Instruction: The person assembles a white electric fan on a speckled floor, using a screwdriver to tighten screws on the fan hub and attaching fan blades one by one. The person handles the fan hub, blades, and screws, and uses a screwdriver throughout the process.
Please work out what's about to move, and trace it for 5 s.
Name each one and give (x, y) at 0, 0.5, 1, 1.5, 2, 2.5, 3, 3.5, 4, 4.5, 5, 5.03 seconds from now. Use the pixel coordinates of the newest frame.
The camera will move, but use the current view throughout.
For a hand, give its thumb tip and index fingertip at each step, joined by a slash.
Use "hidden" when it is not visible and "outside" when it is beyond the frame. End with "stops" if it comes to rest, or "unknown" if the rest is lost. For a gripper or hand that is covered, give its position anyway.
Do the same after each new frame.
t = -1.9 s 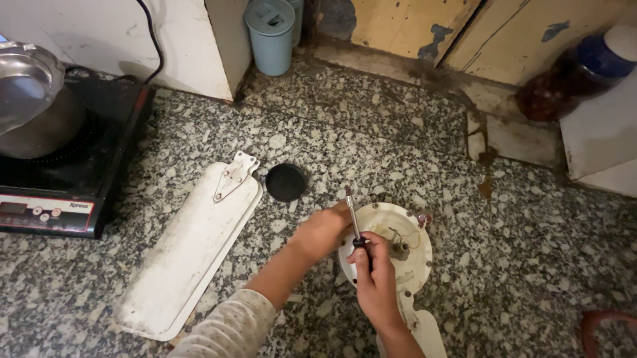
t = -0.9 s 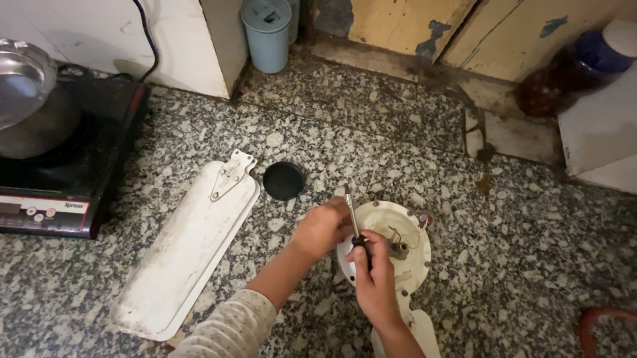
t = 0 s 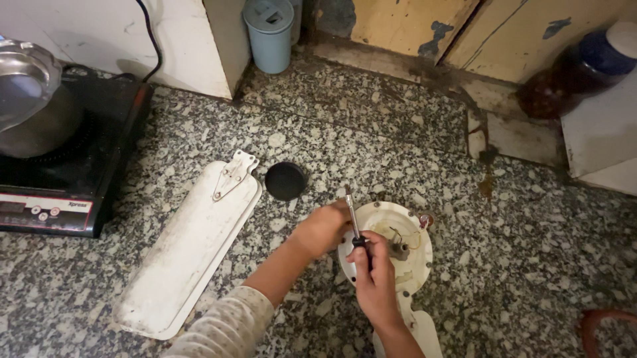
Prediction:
black-handled screwdriver: (357, 235) (356, 235) (356, 235) (359, 234) (378, 256) (369, 253) (362, 244) (367, 242) (367, 242) (355, 242) stops
left hand: (349, 230)/(355, 221) (327, 201)/(323, 202) (295, 187)/(284, 173) (352, 258)/(344, 220) (349, 255)/(344, 221) (350, 256)/(345, 222) stops
right hand: (359, 248)/(361, 235) (359, 249)/(361, 235) (359, 249)/(361, 236) (361, 244)/(362, 230) (384, 270)/(382, 257) (371, 261)/(370, 250) (368, 248)/(368, 247) (370, 242)/(369, 241) (372, 239)/(375, 249) (362, 255)/(374, 252) (358, 242)/(373, 238) (359, 245)/(372, 235)

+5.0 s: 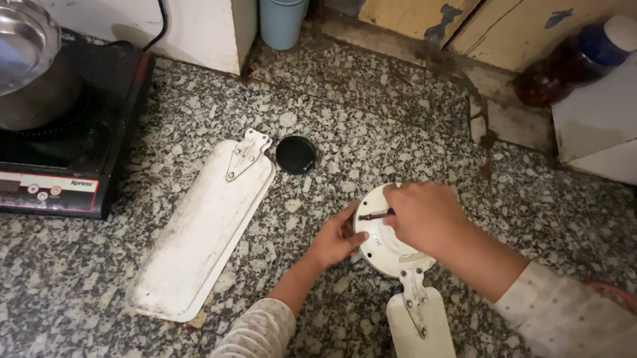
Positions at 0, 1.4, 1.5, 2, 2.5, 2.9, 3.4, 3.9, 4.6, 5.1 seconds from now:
right hand: (388, 220)/(399, 211) (386, 224)/(402, 214) (387, 223)/(392, 201) (388, 217)/(409, 220) (389, 223)/(393, 200) (385, 221)/(395, 199) (384, 226)/(406, 222) (390, 218)/(408, 220) stops

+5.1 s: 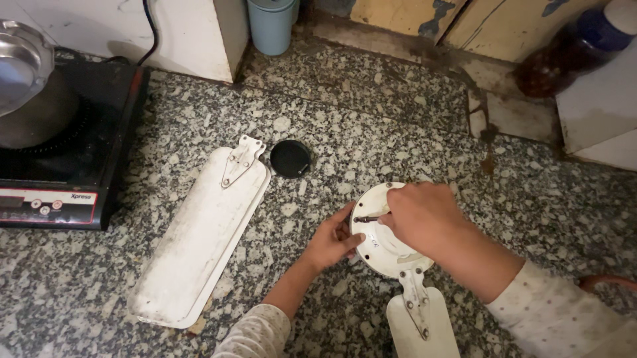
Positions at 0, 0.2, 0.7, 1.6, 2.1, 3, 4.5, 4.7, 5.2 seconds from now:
black-handled screwdriver: (378, 218) (382, 217) (381, 217) (388, 217) (400, 205) (332, 244) (327, 264) stops
small dark screw: (356, 220) (357, 220) (359, 219) (362, 217) hidden hidden (353, 239) stops
left hand: (362, 239)/(356, 204) (362, 238)/(355, 204) (364, 241)/(357, 202) (352, 227)/(356, 220) (348, 219)/(350, 213) (320, 226)/(316, 217) (340, 240)/(344, 234) (343, 235)/(347, 231) (345, 236)/(349, 238)
right hand: (381, 221)/(403, 216) (385, 226)/(397, 209) (383, 229)/(390, 206) (400, 232)/(406, 210) (413, 223)/(418, 214) (338, 262)/(342, 242) (361, 247)/(360, 242) (360, 250)/(358, 242) (362, 247)/(363, 237)

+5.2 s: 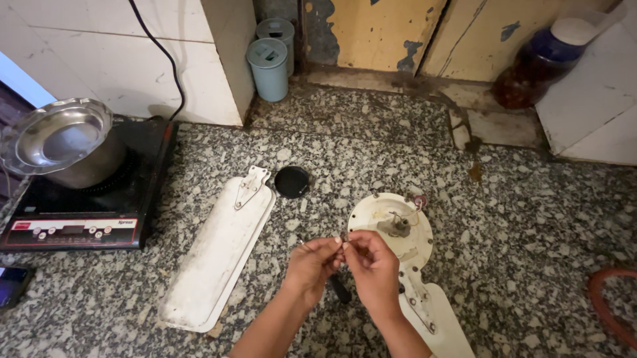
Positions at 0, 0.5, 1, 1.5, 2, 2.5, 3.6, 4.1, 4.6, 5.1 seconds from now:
white fan blade: (214, 248) (214, 248) (214, 248) (214, 248) (214, 248) (214, 248) (187, 241) (260, 220) (270, 216) (271, 217)
left hand: (336, 241)/(341, 243) (340, 241)/(347, 244) (344, 240)/(348, 238) (341, 240)/(346, 229) (338, 237)/(344, 235) (283, 219)/(241, 192) (234, 196)/(207, 186) (313, 210)/(300, 196) (313, 215)/(310, 187) (340, 248)/(343, 220)
right hand: (348, 247)/(349, 238) (351, 241)/(353, 232) (355, 244)/(357, 228) (352, 245)/(352, 227) (347, 244)/(345, 231) (345, 234)/(344, 228) (413, 235)/(415, 231) stops

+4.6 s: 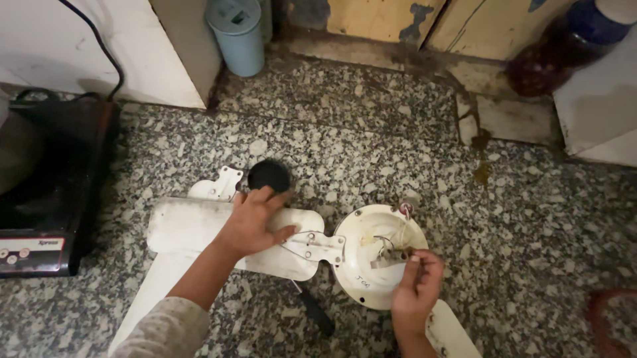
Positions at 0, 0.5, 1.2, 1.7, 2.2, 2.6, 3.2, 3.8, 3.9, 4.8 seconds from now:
left hand: (294, 232)/(289, 194) (326, 275)/(329, 240) (327, 265)/(328, 235) (326, 269)/(331, 237) stops
right hand: (414, 260)/(416, 254) (414, 261)/(416, 256) (417, 264)/(417, 258) (417, 264)/(418, 257) (429, 259)/(429, 256) (361, 246)/(359, 235) (345, 243)/(347, 240) (347, 241)/(348, 237) (347, 241)/(348, 237) (308, 331)/(321, 315)

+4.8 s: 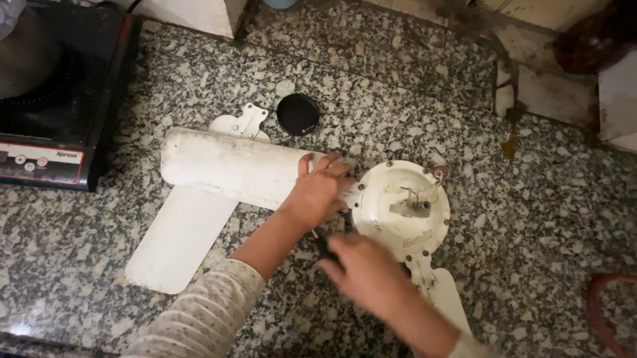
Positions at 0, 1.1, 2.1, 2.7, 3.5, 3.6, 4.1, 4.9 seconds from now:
black-handled screwdriver: (320, 240) (403, 196) (382, 187) (383, 184) (389, 185) (387, 184) (384, 180) (380, 184)
left hand: (340, 210)/(352, 186) (340, 208)/(353, 185) (341, 209)/(354, 186) (341, 208)/(355, 184) (383, 203)/(381, 183) (380, 198)/(381, 180) (328, 231)/(337, 150) (326, 230)/(335, 152)
right hand: (322, 264)/(335, 252) (433, 217)/(413, 195) (392, 195)/(404, 187) (382, 181)/(402, 162) (379, 198)/(389, 158) (389, 206)/(383, 167) (391, 183)/(408, 165) (382, 184)/(411, 164)

